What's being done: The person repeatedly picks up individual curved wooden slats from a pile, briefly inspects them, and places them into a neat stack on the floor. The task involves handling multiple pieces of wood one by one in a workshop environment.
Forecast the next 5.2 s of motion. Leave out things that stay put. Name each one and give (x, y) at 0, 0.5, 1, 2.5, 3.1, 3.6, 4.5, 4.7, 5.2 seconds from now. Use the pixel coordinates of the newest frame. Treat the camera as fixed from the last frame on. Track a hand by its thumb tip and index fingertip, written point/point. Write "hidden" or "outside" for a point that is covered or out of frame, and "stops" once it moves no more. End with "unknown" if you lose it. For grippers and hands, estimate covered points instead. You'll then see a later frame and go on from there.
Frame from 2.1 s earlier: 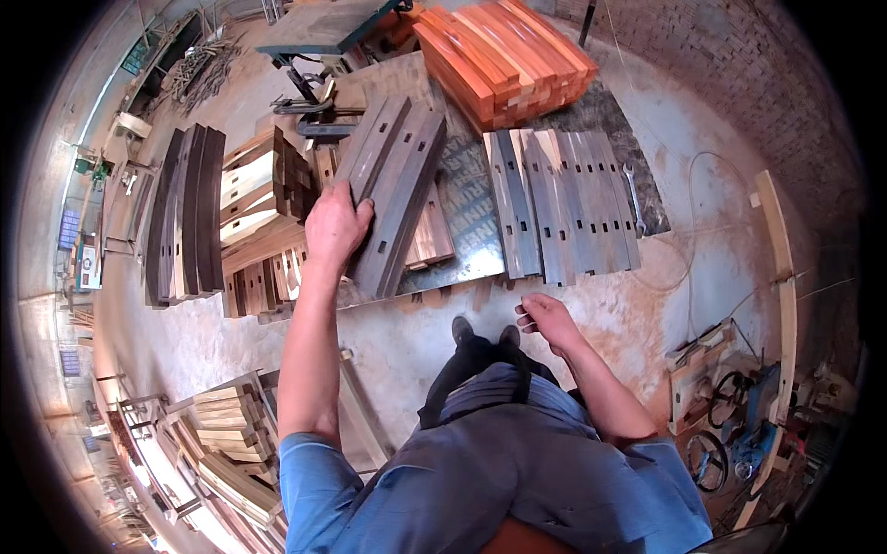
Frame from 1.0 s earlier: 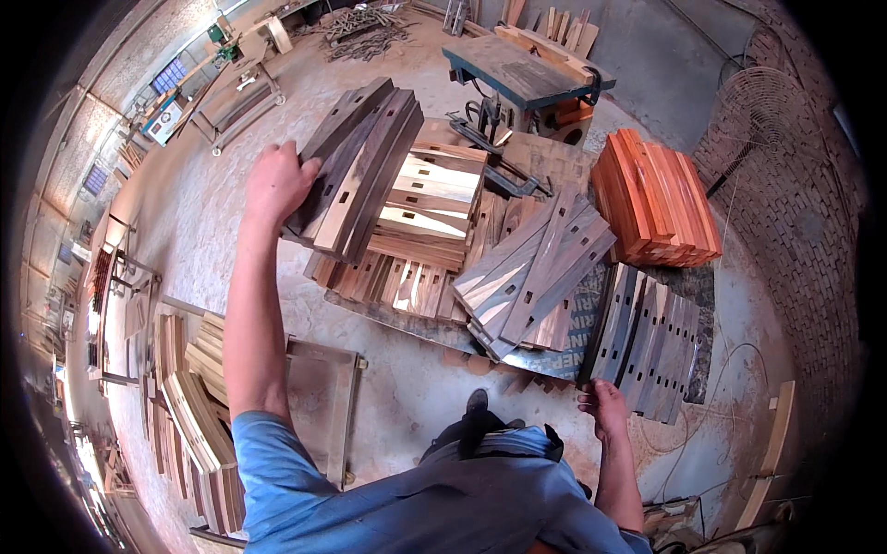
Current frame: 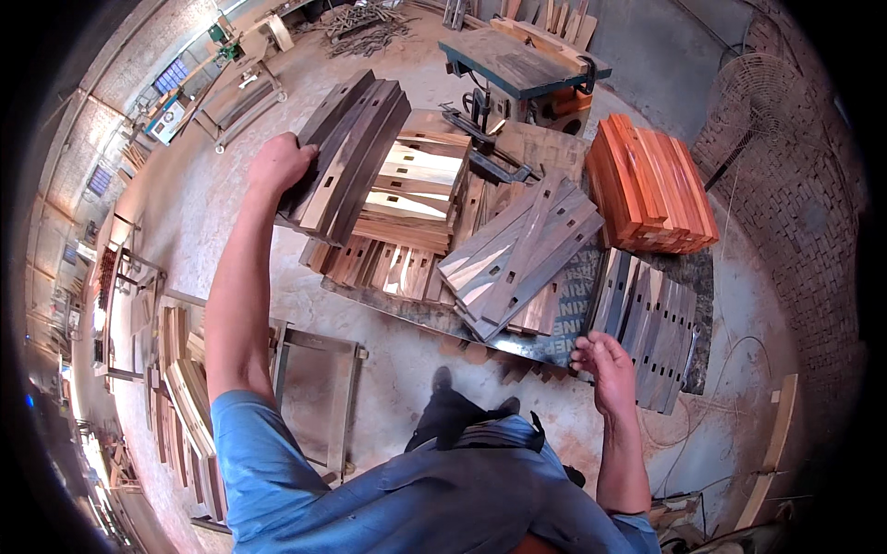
left hand: (313, 148)/(293, 153) (282, 140)/(310, 144) (302, 141)/(328, 136) (297, 136)/(325, 146) (286, 165)/(317, 169) (276, 157)/(304, 154) (317, 198)/(315, 181) (306, 210)/(294, 190) (552, 399)/(560, 382)
right hand: (599, 342)/(590, 336) (456, 166)/(444, 165) (403, 132)/(395, 136) (361, 133)/(377, 133) (362, 132)/(380, 132) (366, 146)/(383, 142) (681, 385)/(664, 363) (722, 396)/(709, 377) (637, 402)/(632, 398)

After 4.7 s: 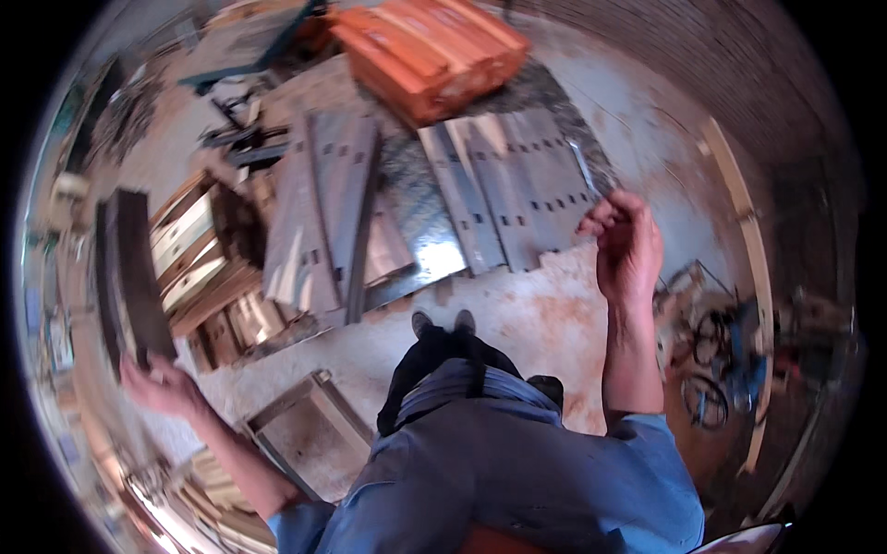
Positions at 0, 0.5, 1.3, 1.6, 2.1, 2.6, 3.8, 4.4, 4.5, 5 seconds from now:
curved gray-brown slotted slat: hidden (489, 192) (488, 196) (489, 200) (483, 206) (489, 204) (468, 193) (159, 233) (153, 254) (161, 251)
left hand: (147, 354)/(128, 350) (463, 321)/(459, 298) (504, 273)/(490, 267) (501, 291)/(481, 278) (494, 287)/(494, 278) (501, 275)/(501, 272) (513, 259)/(482, 257) (208, 308)/(197, 298) (189, 316)/(183, 309) (179, 316)/(172, 316)
right hand: (643, 208)/(611, 195) (557, 257)/(550, 255) (537, 273)/(532, 271) (539, 258)/(535, 256) (511, 255)/(527, 236) (565, 228)/(545, 233) (552, 240)/(549, 226) (556, 235)/(556, 221) (557, 238)/(559, 221) (557, 238)/(563, 226)

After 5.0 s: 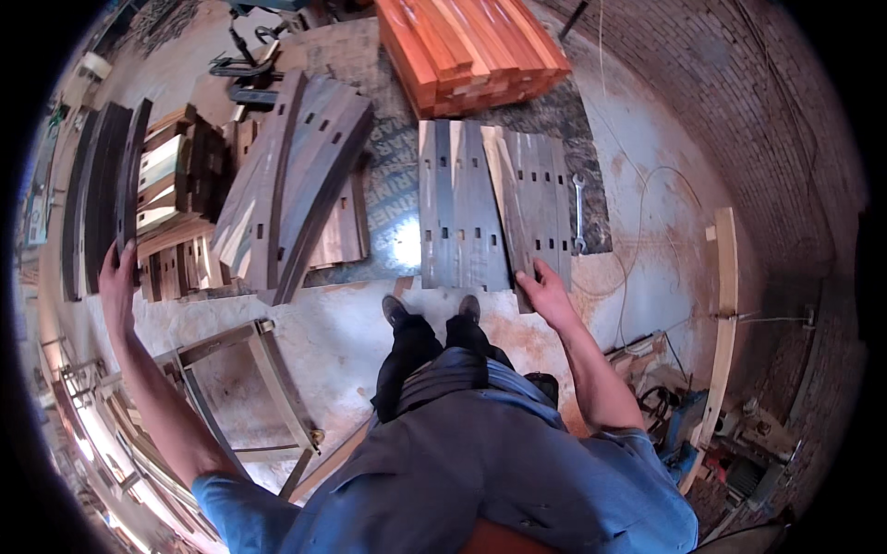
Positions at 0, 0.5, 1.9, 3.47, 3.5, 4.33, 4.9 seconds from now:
pair of gray pale-tipped slats: (428, 205) (422, 205) (411, 216) (387, 219) stops
dark blue-gray slotted slat: (443, 205) (443, 205) (443, 205) (443, 205) (443, 205) (444, 201) (431, 190)
left hand: (131, 244)/(127, 241) (424, 277)/(410, 265) (416, 294)/(395, 272) (388, 291)/(387, 284) (388, 290)/(388, 283) (452, 263)/(426, 239) (431, 243)/(412, 225)
right hand: (520, 274)/(532, 261) (517, 274)/(522, 262) (520, 272)/(520, 263) (432, 317)/(438, 315) (440, 318)/(445, 315) (503, 312)/(496, 313) (514, 312)/(507, 313)

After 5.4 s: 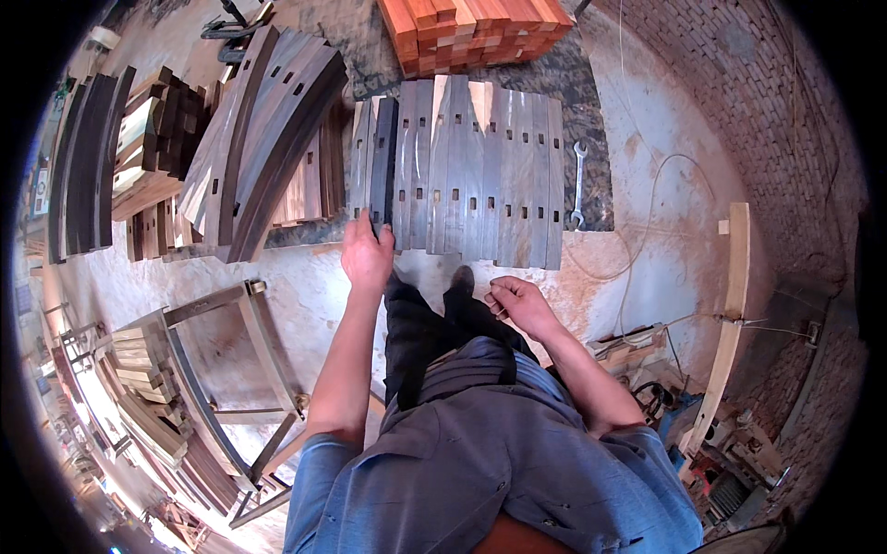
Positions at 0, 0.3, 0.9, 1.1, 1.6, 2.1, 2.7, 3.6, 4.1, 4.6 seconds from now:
dark blue-gray slotted slat: (384, 163) (382, 164) (383, 166) (383, 167) (385, 183) (374, 205) (419, 189) (420, 172) (349, 186) (327, 211)
left hand: (385, 227)/(365, 212) (383, 224)/(367, 212) (383, 225)/(366, 211) (384, 231)/(366, 214) (375, 263)/(385, 265) (348, 265)/(367, 263) (379, 318)/(368, 284) (363, 306)/(343, 271) (316, 307)/(348, 290) (302, 317)/(354, 300)
right hand: (493, 289)/(487, 289) (496, 289)/(490, 291) (499, 289)/(494, 291) (499, 292)/(494, 294) (490, 291)/(486, 292) (448, 271)/(444, 272) (419, 202)/(397, 195) (408, 191)/(388, 169) (351, 206)/(340, 188) (333, 219)/(320, 208)

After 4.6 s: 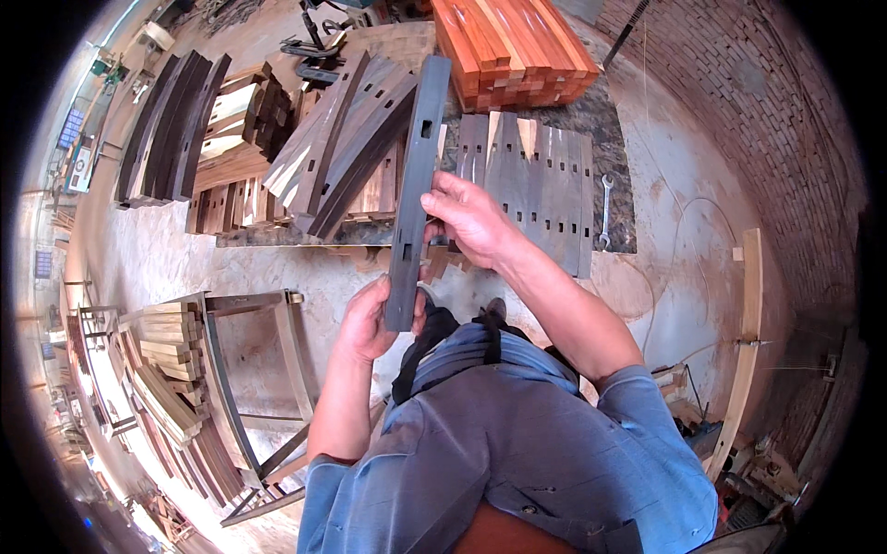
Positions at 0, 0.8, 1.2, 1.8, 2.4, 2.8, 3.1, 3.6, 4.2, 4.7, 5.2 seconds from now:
dark blue-gray slotted slat: (417, 191) (379, 140) (233, 93) (214, 106) (208, 130) (209, 129) (205, 129) (207, 119) stops
left hand: (379, 276)/(423, 273) (380, 260)/(339, 216) (223, 173)/(204, 155) (207, 156)/(194, 142) (207, 198)/(180, 205) (213, 196)/(183, 203) (202, 184)/(169, 186) (325, 228)/(316, 196) (482, 266)/(471, 253) stops
right hand: (423, 196)/(409, 190) (370, 182)/(365, 166) (429, 163)/(424, 156) (536, 225)/(528, 227) (527, 255)/(521, 260) (526, 249)/(521, 256) (524, 253)/(518, 260) (529, 253)/(520, 257) (557, 269)/(548, 270) (525, 215)/(535, 195) (519, 218)/(531, 196)

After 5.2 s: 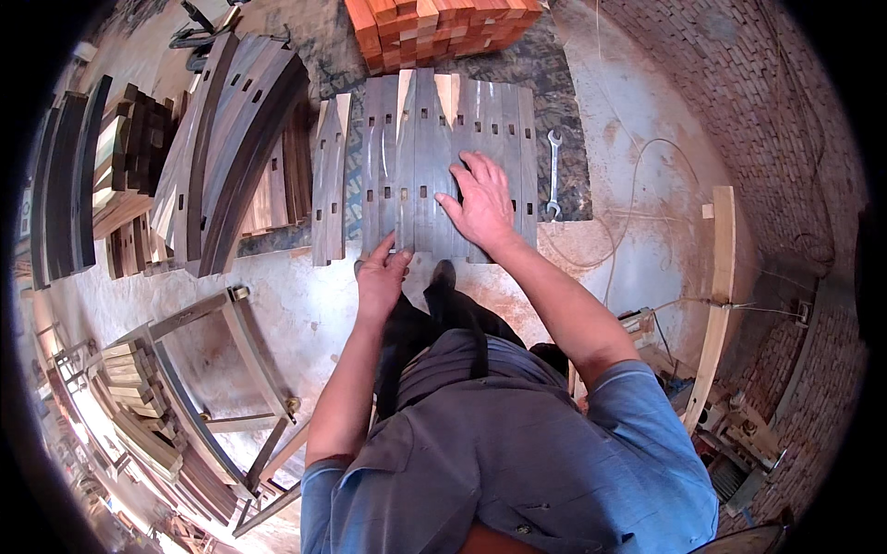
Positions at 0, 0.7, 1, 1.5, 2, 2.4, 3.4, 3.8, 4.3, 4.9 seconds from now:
gray slat with cream streak: (405, 162) (394, 161) (404, 158) (400, 150) (346, 164) (347, 162) (352, 174) stops
left hand: (408, 254)/(395, 235) (382, 243)/(387, 244) (400, 231)/(380, 210) (415, 215)/(391, 191) (350, 233)/(331, 215) (354, 231)/(332, 211) (355, 238)/(316, 211) (358, 258)/(324, 215) (411, 246)/(400, 226) (404, 197)/(403, 202)

